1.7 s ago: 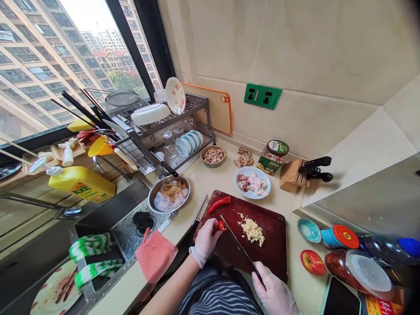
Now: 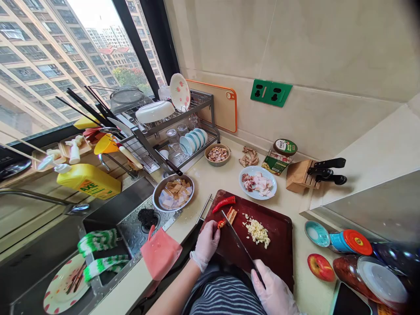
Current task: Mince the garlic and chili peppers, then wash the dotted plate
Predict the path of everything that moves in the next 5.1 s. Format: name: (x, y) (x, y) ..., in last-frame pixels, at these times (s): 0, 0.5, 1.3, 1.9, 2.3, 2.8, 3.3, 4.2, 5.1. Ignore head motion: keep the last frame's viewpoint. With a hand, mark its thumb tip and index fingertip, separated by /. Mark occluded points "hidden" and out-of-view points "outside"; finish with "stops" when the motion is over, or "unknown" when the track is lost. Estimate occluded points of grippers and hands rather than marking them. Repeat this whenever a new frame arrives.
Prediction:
steel cleaver with black handle: (238, 238) (238, 238) (245, 235) (247, 250) (245, 248) (238, 239) (240, 241) (243, 252) (240, 246)
cut red chili pepper: (221, 224) (222, 226) (234, 240) (235, 243) (235, 243) (233, 243) (226, 244) (224, 237) (224, 238)
left hand: (218, 229)/(219, 228) (216, 229)/(218, 230) (221, 234)/(224, 229) (228, 238)/(227, 239) (227, 238)/(227, 240) (225, 238)/(225, 239) (218, 240)/(227, 231) (219, 227)/(217, 224) (217, 236)/(216, 235)
right hand: (255, 270)/(250, 261) (254, 273)/(250, 263) (259, 267)/(257, 260) (264, 283)/(261, 274) (265, 281)/(261, 271) (253, 265)/(250, 263) (254, 267)/(252, 262) (259, 279)/(254, 277) (257, 262)/(254, 268)

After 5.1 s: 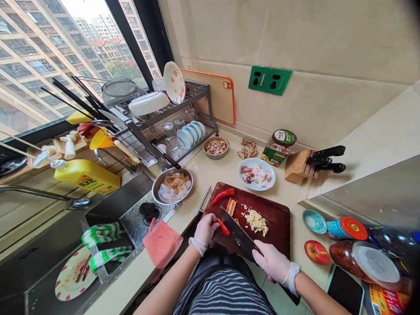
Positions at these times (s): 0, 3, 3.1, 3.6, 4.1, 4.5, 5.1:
steel cleaver with black handle: (238, 234) outside (257, 302) (263, 246) (252, 249) (251, 236) (237, 229)
split red chili piece: (231, 207) (231, 207) (231, 207) (232, 205) (225, 208) (227, 217) (224, 223)
left hand: (216, 226)/(215, 225) outside outside (232, 207)/(230, 205) (221, 210)/(224, 211) (225, 222)/(225, 221) (215, 204)/(218, 198)
right hand: (255, 249)/(252, 255) outside outside (277, 270)/(277, 266) (270, 275)/(268, 271) (264, 259)/(264, 258) (256, 246)/(254, 250)

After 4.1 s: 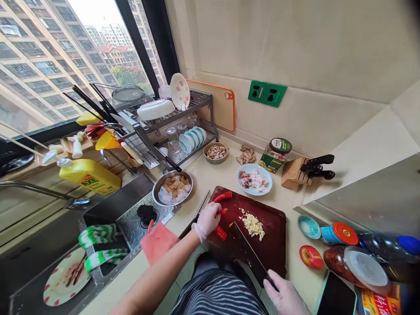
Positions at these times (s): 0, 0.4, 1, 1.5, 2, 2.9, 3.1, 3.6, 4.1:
steel cleaver with black handle: (248, 253) (247, 240) (234, 232) (235, 233) (236, 235) (259, 255) (257, 254) (258, 229) (252, 239)
cut red chili pepper: (221, 233) (221, 233) (221, 233) (221, 233) (223, 233) (225, 234) (227, 234) (230, 236) (230, 233)
split red chili piece: (223, 211) (224, 220) (221, 225) hidden hidden hidden hidden hidden hidden
left hand: (219, 213)/(222, 214) (222, 225)/(223, 224) (213, 206)/(217, 202) (215, 206)/(224, 207) (219, 210)/(225, 207) (226, 242)/(232, 227) (222, 238)/(226, 227) (223, 241)/(243, 230) (225, 237)/(229, 225)
right hand: (265, 278)/(263, 275) (260, 262)/(260, 261) (252, 249)/(250, 253) (253, 248)/(249, 248) (245, 256)/(245, 257) (267, 286)/(264, 285) (268, 286)/(266, 285) (265, 251)/(261, 252) (258, 267)/(256, 265)

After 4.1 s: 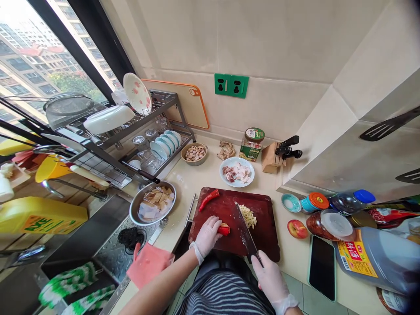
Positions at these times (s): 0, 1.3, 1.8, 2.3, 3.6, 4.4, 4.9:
steel cleaver with black handle: (245, 230) (235, 226) (234, 229) (231, 221) (227, 222) (226, 227) (225, 231)
left hand: (220, 235)/(222, 223) (220, 233)/(223, 227) (222, 233)/(223, 230) (222, 233)/(223, 231) (218, 238)/(218, 228) (218, 234)/(219, 232) (217, 236)/(217, 232)
right hand: (255, 254)/(253, 253) (246, 251)/(245, 255) (247, 256)/(245, 259) (242, 245)/(241, 248) (238, 243)/(237, 246) unknown

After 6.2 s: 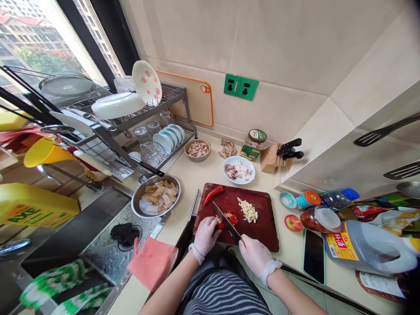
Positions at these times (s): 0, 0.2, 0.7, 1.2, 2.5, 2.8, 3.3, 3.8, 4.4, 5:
steel cleaver with black handle: (227, 222) (225, 218) (225, 223) (221, 221) (230, 224) (241, 226) (270, 223) (266, 229) (263, 227) (267, 226)
cut red chili pepper: (228, 220) (229, 219) (227, 220) (229, 220) (237, 218) (244, 216) (241, 221) stops
left hand: (219, 230)/(220, 224) (219, 229)/(221, 224) (216, 231)/(215, 226) (217, 229)/(216, 225) (210, 217)/(213, 208) (216, 216)/(220, 208) (234, 217)/(244, 212) (236, 219)/(246, 216) (234, 219)/(245, 216) (231, 215)/(239, 208)
right hand: (243, 240)/(241, 246) (238, 239)/(237, 245) (239, 242)/(238, 249) (234, 241)/(234, 246) (237, 245)/(234, 250) (248, 247)/(244, 253) (299, 242)/(296, 245) (294, 242)/(292, 246) (289, 238)/(287, 241) (288, 234)/(287, 238)

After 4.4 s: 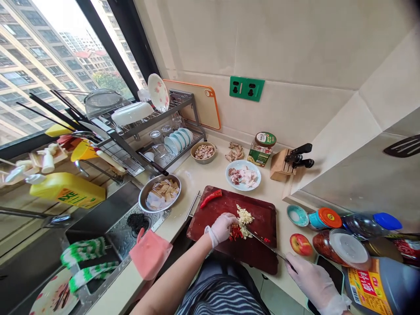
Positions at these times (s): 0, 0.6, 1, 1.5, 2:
steel cleaver with black handle: (261, 242) (264, 240) (265, 239) (255, 237) (243, 243)
cut red chili pepper: (235, 233) (234, 230) (234, 230) (231, 230) (241, 223)
left hand: (228, 227)/(240, 225) (226, 221)/(236, 216) (224, 221)/(235, 218) (227, 213)/(232, 210) (238, 221)/(243, 225)
right hand: (289, 261)/(287, 263) (288, 256)/(288, 260) (288, 254)/(287, 258) (290, 257)/(285, 256) (275, 255)/(270, 252)

